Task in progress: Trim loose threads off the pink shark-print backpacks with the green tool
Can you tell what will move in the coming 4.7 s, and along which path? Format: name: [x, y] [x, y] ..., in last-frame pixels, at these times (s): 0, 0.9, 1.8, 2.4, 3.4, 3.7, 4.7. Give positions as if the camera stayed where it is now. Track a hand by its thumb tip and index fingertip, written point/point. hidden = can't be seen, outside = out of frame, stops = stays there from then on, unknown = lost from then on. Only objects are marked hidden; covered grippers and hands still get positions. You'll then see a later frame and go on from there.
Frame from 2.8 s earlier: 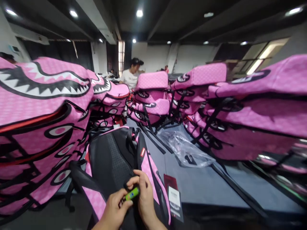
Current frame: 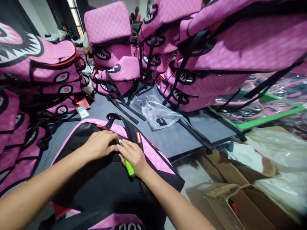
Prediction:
green thread-trimming tool: [129, 166] [132, 164] [123, 181] [126, 168] [117, 140] [116, 142] [70, 185]
pink shark-print backpack: [113, 176] [120, 171] [110, 175] [106, 173] [112, 169] [114, 169] [100, 200]
left hand: [116, 146]/[116, 142] [100, 151]/[96, 147] [112, 150]/[121, 123] [112, 140]/[113, 117] [101, 144]/[105, 119] [95, 141]/[105, 119] [47, 210]/[42, 168]
right hand: [122, 153]/[118, 146] [123, 152]/[118, 143] [116, 168]/[111, 158] [120, 155]/[117, 144] [116, 139]/[114, 125] [118, 139]/[114, 125] [80, 173]/[65, 163]

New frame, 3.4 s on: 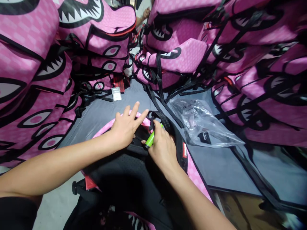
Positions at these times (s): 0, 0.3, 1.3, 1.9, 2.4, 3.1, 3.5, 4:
green thread-trimming tool: [151, 139] [150, 141] [97, 163] [110, 152] [118, 152] [138, 183] [110, 171] [100, 158]
pink shark-print backpack: [141, 169] [145, 171] [124, 191] [120, 186] [116, 177] [112, 177] [113, 178] [126, 160]
left hand: [133, 136]/[148, 111] [127, 130]/[147, 111] [74, 172]/[79, 137] [82, 152]/[93, 131] [86, 155]/[81, 128] [95, 171]/[86, 135] [91, 166]/[81, 136] [90, 157]/[82, 137]
right hand: [150, 137]/[154, 121] [152, 138]/[154, 121] [108, 156]/[97, 141] [116, 151]/[110, 135] [114, 150]/[111, 134] [128, 169]/[123, 148] [112, 168]/[96, 165] [101, 160]/[95, 155]

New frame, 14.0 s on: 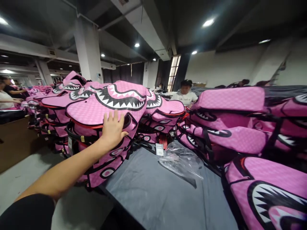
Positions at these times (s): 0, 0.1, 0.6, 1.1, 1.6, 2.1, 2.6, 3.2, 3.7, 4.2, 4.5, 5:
pink shark-print backpack: [108, 112] [108, 113] [165, 124] outside outside outside [149, 223] [149, 219] [144, 211] [145, 207] [145, 208] [149, 191]
left hand: [129, 131]/[126, 116] [122, 128]/[118, 122] [84, 39]/[90, 63] [109, 201]/[113, 193] outside outside/[198, 227] [167, 176]/[158, 166] [172, 227]/[172, 211] [172, 224]/[169, 217] [173, 223]/[168, 215] [174, 224]/[168, 215] [175, 229]/[169, 215]

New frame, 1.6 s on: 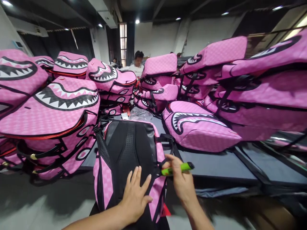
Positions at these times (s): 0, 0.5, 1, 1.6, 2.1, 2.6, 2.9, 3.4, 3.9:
green thread-trimming tool: [177, 169] [137, 187] [168, 198] [161, 156] [157, 158] [156, 155] [155, 154] hidden hidden
pink shark-print backpack: [130, 166] [131, 165] [127, 163] [127, 160] [123, 158] [123, 156] [123, 157] [123, 146] [122, 151]
left hand: [147, 192]/[149, 174] [159, 151]/[153, 147] [132, 130]/[126, 127] [140, 156]/[139, 148] [141, 154]/[138, 152] stops
right hand: [169, 159]/[163, 155] [133, 182]/[130, 174] [160, 189]/[157, 179] [152, 151]/[151, 152] [147, 153]/[147, 154] [146, 151]/[146, 152] [145, 149]/[145, 152] unknown

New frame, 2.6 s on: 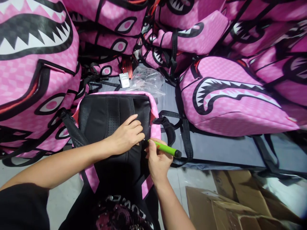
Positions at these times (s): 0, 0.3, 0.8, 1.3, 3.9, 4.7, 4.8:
green thread-trimming tool: [165, 148] [164, 147] hidden hidden hidden hidden [245, 205]
pink shark-print backpack: [117, 144] [116, 145] [118, 128] [116, 135] [112, 128] [103, 193] [120, 197]
left hand: [142, 141]/[138, 138] [143, 141]/[138, 138] [144, 144]/[139, 138] [141, 143]/[139, 137] [139, 140]/[135, 134] [148, 204]/[137, 196] [143, 184]/[136, 180]

